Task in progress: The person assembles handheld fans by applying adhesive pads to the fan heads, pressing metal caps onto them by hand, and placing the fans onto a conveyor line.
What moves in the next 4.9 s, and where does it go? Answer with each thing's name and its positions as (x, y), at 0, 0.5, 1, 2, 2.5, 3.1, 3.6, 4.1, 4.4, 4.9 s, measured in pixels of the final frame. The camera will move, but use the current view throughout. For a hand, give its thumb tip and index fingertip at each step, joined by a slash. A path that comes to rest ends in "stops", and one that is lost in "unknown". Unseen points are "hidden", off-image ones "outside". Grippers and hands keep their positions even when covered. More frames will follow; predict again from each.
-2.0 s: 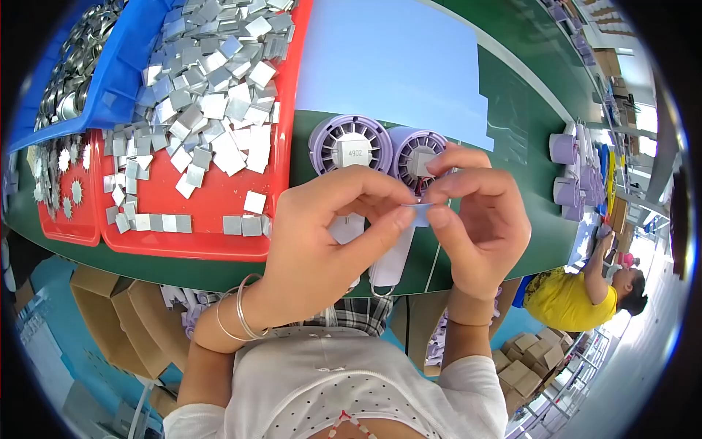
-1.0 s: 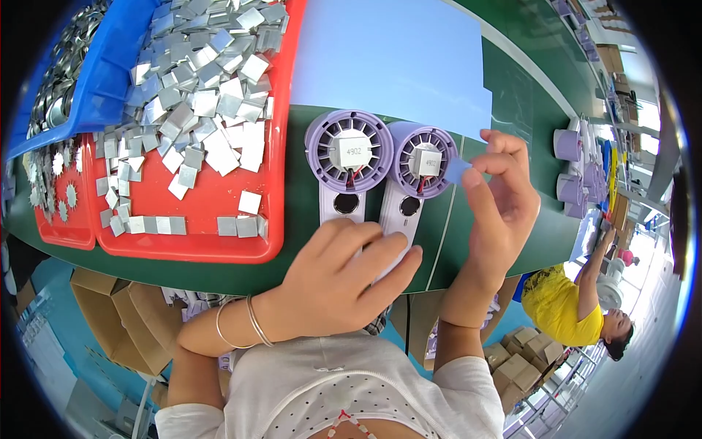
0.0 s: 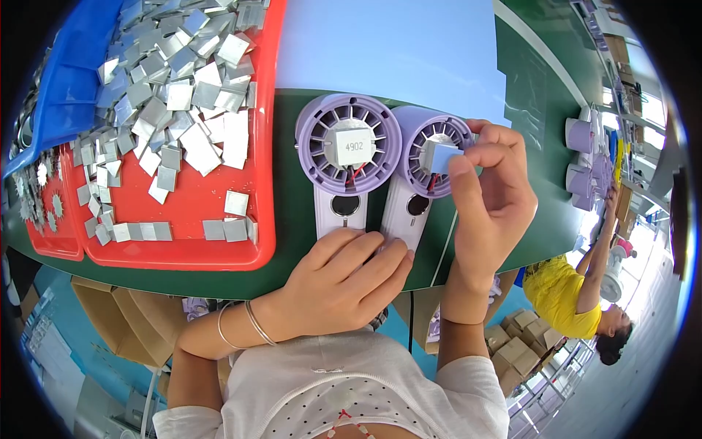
purple handheld fan: (344, 201) (346, 201) (346, 200) (349, 195) (344, 193) (342, 193) (343, 195) (321, 233) stops
purple handheld fan: (416, 203) (418, 202) (416, 202) (418, 203) (413, 201) (413, 200) (404, 218) stops
blue adhesive pad: hidden hidden hidden hidden hidden (500, 81) (518, 110) (375, 239) (372, 229) (361, 167)
left hand: (386, 273)/(404, 258) (388, 274)/(406, 259) (386, 272)/(404, 255) (389, 273)/(405, 256) (389, 272)/(406, 253) (388, 270)/(400, 253) (385, 280)/(408, 263) (370, 226)/(372, 197) (351, 224)/(356, 201) (345, 271)/(362, 258)
right hand: (444, 162)/(457, 158) (441, 159)/(457, 161) (439, 148)/(469, 168) (439, 156)/(480, 119) (519, 92)/(524, 74) (505, 78)/(508, 75) (522, 109)/(523, 106) (398, 216)/(421, 184) (396, 218)/(402, 190) (399, 178)/(411, 166)

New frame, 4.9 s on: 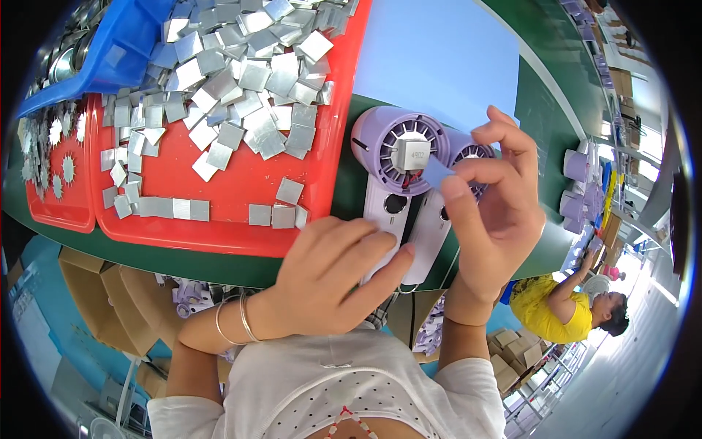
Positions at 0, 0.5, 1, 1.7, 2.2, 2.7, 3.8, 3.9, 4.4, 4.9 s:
blue adhesive pad: (437, 172) (408, 157) (417, 155) (414, 152) (417, 156) (423, 164) stops
left hand: (376, 265)/(398, 253) (379, 271)/(391, 259) (379, 271)/(393, 259) (385, 271)/(385, 258) (384, 267)/(395, 253) (60, 154)/(44, 139) (82, 56)/(92, 33) (87, 56)/(98, 30) unknown
right hand: (443, 186)/(454, 178) (426, 163)/(433, 162) (437, 160)/(442, 159) (428, 161)/(441, 159) (435, 132)/(460, 136) (513, 150)/(513, 139) (480, 156)/(476, 145) (484, 159)/(479, 148) (499, 160)/(498, 148) (437, 233)/(457, 219)

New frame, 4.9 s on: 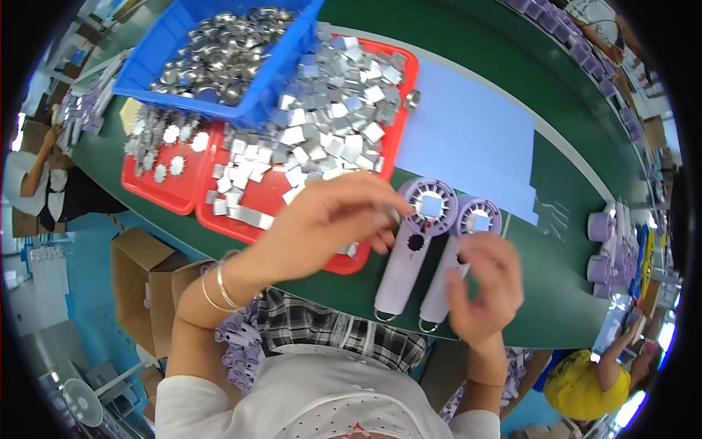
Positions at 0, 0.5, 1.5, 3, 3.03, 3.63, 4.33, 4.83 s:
round metal cap: (327, 150) (451, 281) (484, 222) stops
round metal cap: (412, 100) (412, 100) (412, 100) (448, 138) (448, 138) (452, 139) (452, 141) (459, 142)
left hand: (380, 220)/(405, 214) (451, 279)/(474, 245) (441, 311)/(450, 297) (408, 310)/(426, 298) (408, 309)/(426, 299) (405, 305)/(423, 294) (388, 188)/(398, 168) (387, 190)/(399, 168)
right hand: (448, 267)/(458, 249) (433, 304)/(449, 273) (471, 241)/(487, 215) (456, 146)/(459, 131) (456, 145)/(459, 131) (462, 147)/(465, 132) (456, 151)/(458, 131) (463, 151)/(465, 133)

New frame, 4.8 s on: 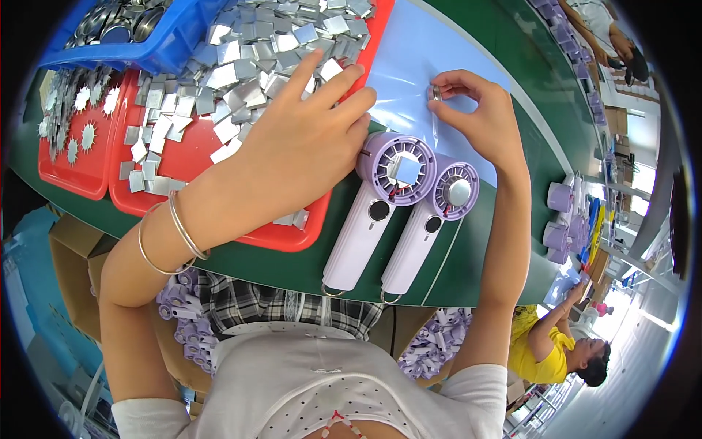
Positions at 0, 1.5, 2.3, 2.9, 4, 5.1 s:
purple handheld fan: (374, 213) (380, 211) (384, 217) (370, 206) (357, 188) outside
purple handheld fan: (429, 226) (429, 226) (429, 226) (429, 226) (418, 225) outside
round metal cap: (435, 94) (426, 170) (409, 172) (404, 167) (404, 167) hidden
left hand: (341, 144)/(357, 118) (362, 270)/(378, 253) (366, 267)/(374, 255) (356, 262)/(371, 242) (369, 262)/(364, 224) outside
right hand: (433, 104)/(436, 85) (426, 192)/(434, 152) (410, 192)/(415, 153) (404, 203)/(427, 142) (429, 213)/(477, 171) (503, 203)/(543, 191)

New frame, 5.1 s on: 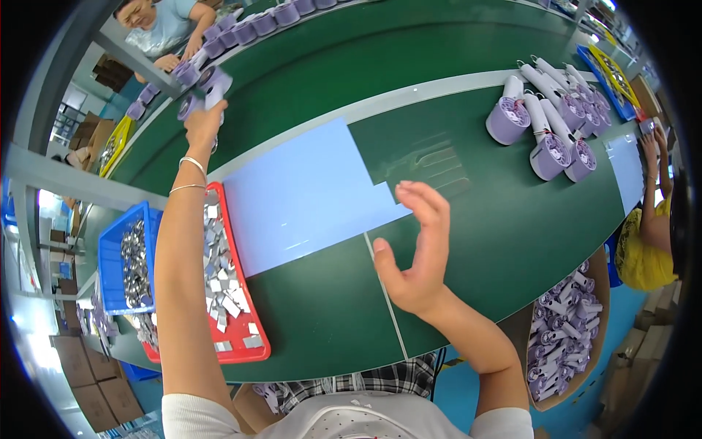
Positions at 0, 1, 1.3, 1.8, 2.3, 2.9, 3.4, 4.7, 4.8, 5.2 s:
purple handheld fan: (192, 111) hidden hidden hidden (167, 152) (167, 152) (167, 152) (167, 152) (167, 152) hidden
purple handheld fan: (215, 97) hidden hidden hidden (183, 136) stops
purple handheld fan: hidden hidden hidden hidden hidden hidden hidden (455, 353) (432, 341) (294, 280)
purple handheld fan: hidden hidden hidden hidden hidden hidden hidden (449, 310) (424, 293) (424, 296)
left hand: (228, 100)/(212, 115) (417, 334)/(461, 301) (454, 315)/(493, 305) (441, 312)/(472, 306) (437, 330)/(462, 318) (460, 324)/(478, 314) (475, 318)/(481, 309) (428, 387)/(441, 383) (403, 377)/(400, 358) (230, 256)/(235, 217)
right hand: (385, 241)/(402, 193) (539, 310)/(555, 312) (533, 359)/(543, 369) (532, 363)/(543, 373) (534, 365)/(541, 358) (547, 357)/(550, 354) (580, 324)/(578, 321) (513, 318)/(462, 294) (494, 309)/(432, 279) (456, 287)/(430, 258)

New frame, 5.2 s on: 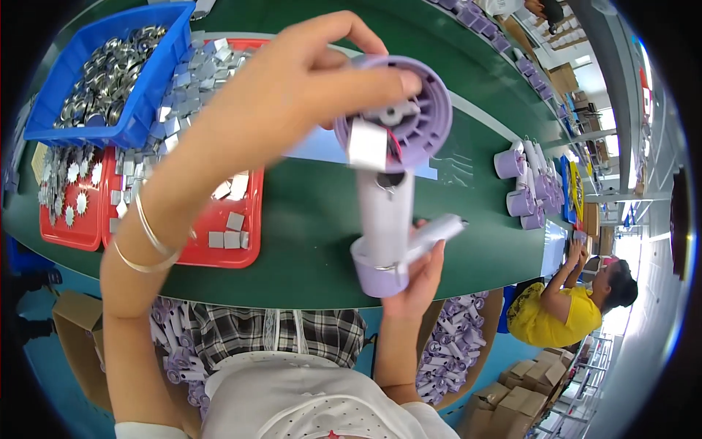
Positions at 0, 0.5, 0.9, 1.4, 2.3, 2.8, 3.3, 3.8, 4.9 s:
purple handheld fan: (388, 170) (332, 230) (323, 238) (322, 243) (311, 227) (301, 230) stops
purple handheld fan: (408, 250) (407, 240) (370, 243) (369, 244) (363, 231) (362, 229) (362, 222) (356, 226) (343, 198)
left hand: (403, 104)/(386, 78) (342, 190)/(331, 175) (317, 233)/(323, 204) (328, 276)/(339, 260) (320, 262)/(321, 239) (104, 166)/(83, 158) (88, 191)/(84, 177) (93, 187)/(89, 185) (291, 275)/(279, 267)
right hand: (446, 248)/(422, 221) (398, 269)/(389, 259) (372, 270)/(354, 260) (370, 238)/(376, 214) (371, 222)/(381, 193) (386, 214)/(395, 183) (380, 210)/(389, 185) (381, 213)/(385, 192) (324, 273)/(295, 244)

